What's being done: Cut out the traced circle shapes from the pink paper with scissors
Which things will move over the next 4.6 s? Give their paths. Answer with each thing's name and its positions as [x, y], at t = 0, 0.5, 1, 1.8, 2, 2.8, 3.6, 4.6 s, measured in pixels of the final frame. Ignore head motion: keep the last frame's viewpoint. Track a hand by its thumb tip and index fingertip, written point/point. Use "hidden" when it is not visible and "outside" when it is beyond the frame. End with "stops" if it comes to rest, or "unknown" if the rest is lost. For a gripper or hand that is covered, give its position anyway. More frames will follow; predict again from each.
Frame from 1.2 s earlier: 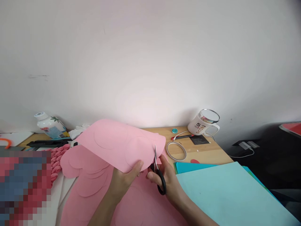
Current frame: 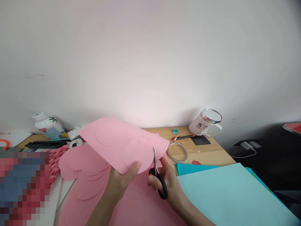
black-handled scissors: [157, 174] [156, 174] [152, 177] [151, 179] [152, 178] [154, 174] stops
pink paper sheet with traced circles: [124, 144] [124, 142] [123, 148] [128, 148] [127, 148] [130, 148] [130, 147] [131, 146]
left hand: [139, 160]/[136, 150] [137, 159]/[134, 148] [144, 164]/[144, 164] [139, 161]/[139, 161] [141, 162]/[142, 163] [145, 164]/[146, 159] [145, 165]/[145, 159] [142, 163]/[140, 157]
right hand: [147, 177]/[151, 162] [144, 176]/[150, 160] [139, 179]/[148, 166] [142, 184]/[142, 175] [143, 180]/[144, 178] [144, 179]/[145, 163] [144, 177]/[146, 165] [144, 175]/[147, 169]

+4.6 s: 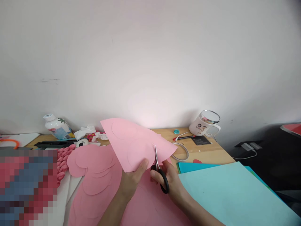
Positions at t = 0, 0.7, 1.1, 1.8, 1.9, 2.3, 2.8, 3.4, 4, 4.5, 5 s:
pink paper sheet with traced circles: [136, 143] [136, 142] [136, 141] [136, 140] [136, 140] [142, 145] [151, 146] stops
left hand: [147, 159]/[145, 154] [146, 158]/[144, 152] [145, 158]/[140, 146] [144, 158]/[140, 145] [144, 158]/[140, 145] [142, 155]/[139, 144] [141, 154]/[134, 144] [144, 157]/[138, 146] stops
right hand: [149, 170]/[151, 165] [149, 170]/[152, 166] [149, 171]/[152, 166] [149, 173]/[153, 166] [149, 172]/[152, 165] [146, 175]/[155, 172] [146, 178]/[149, 174] [149, 174]/[152, 175] stops

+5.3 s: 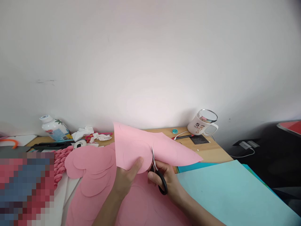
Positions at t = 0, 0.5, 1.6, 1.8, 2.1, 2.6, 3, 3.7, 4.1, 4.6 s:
pink paper sheet with traced circles: [150, 148] [155, 148] [154, 145] [154, 148] [192, 163] [157, 143] [158, 150] [158, 150] [160, 153] [161, 154]
left hand: [142, 157]/[137, 146] [142, 157]/[136, 143] [144, 158]/[138, 145] [145, 161]/[140, 145] [146, 160]/[144, 146] [144, 160]/[141, 149] [144, 161]/[142, 148] [143, 158]/[141, 147] [141, 156]/[140, 147] [145, 159]/[143, 162]

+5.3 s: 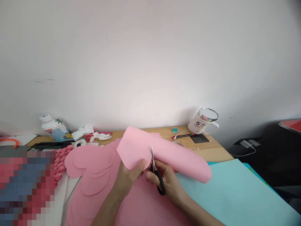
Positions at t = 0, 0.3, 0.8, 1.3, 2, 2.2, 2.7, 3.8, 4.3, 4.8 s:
pink paper sheet with traced circles: [161, 154] [161, 154] [163, 154] [164, 154] [166, 153] [167, 155] [167, 157] [177, 149] [177, 150] [179, 152]
left hand: [145, 160]/[143, 162] [144, 160]/[143, 163] [143, 160]/[139, 167] [142, 159]/[139, 165] [142, 159]/[138, 163] [141, 157]/[137, 164] [145, 163]/[140, 169] [145, 163]/[142, 164] [145, 163]/[142, 165] [144, 161]/[139, 169]
right hand: [145, 175]/[148, 175] [145, 174]/[148, 175] [144, 174]/[149, 175] [143, 174]/[150, 179] [143, 174]/[151, 180] [144, 175]/[151, 181] [144, 177]/[147, 172] [144, 176]/[148, 177] [145, 174]/[150, 178] [145, 173]/[151, 178]

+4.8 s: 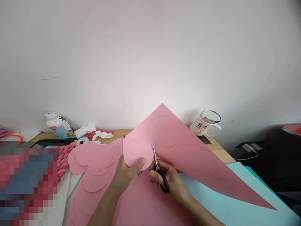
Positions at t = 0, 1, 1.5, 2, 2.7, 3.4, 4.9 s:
black-handled scissors: [158, 169] [157, 168] [157, 168] [158, 168] [158, 167] [157, 168] [175, 167]
pink paper sheet with traced circles: [182, 153] [180, 151] [181, 152] [176, 150] [169, 147] [167, 147] [145, 136]
left hand: [146, 160]/[141, 167] [149, 161]/[145, 169] [149, 162]/[148, 160] unknown
right hand: [147, 171]/[153, 177] [148, 171]/[150, 174] [148, 176]/[151, 174] [149, 172]/[153, 174] [149, 171]/[153, 174] [150, 170]/[152, 173] [168, 158]/[189, 141]

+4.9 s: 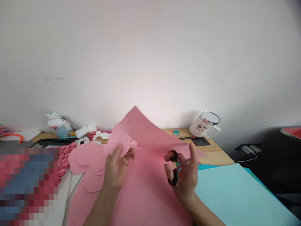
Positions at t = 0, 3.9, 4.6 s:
black-handled scissors: [175, 167] [158, 171] [159, 169]
pink paper sheet with traced circles: [146, 137] [145, 149] hidden
left hand: [125, 144]/[127, 145] [149, 156]/[146, 158] unknown
right hand: [168, 158]/[189, 142] [152, 178]/[154, 177] [153, 180]/[156, 176]

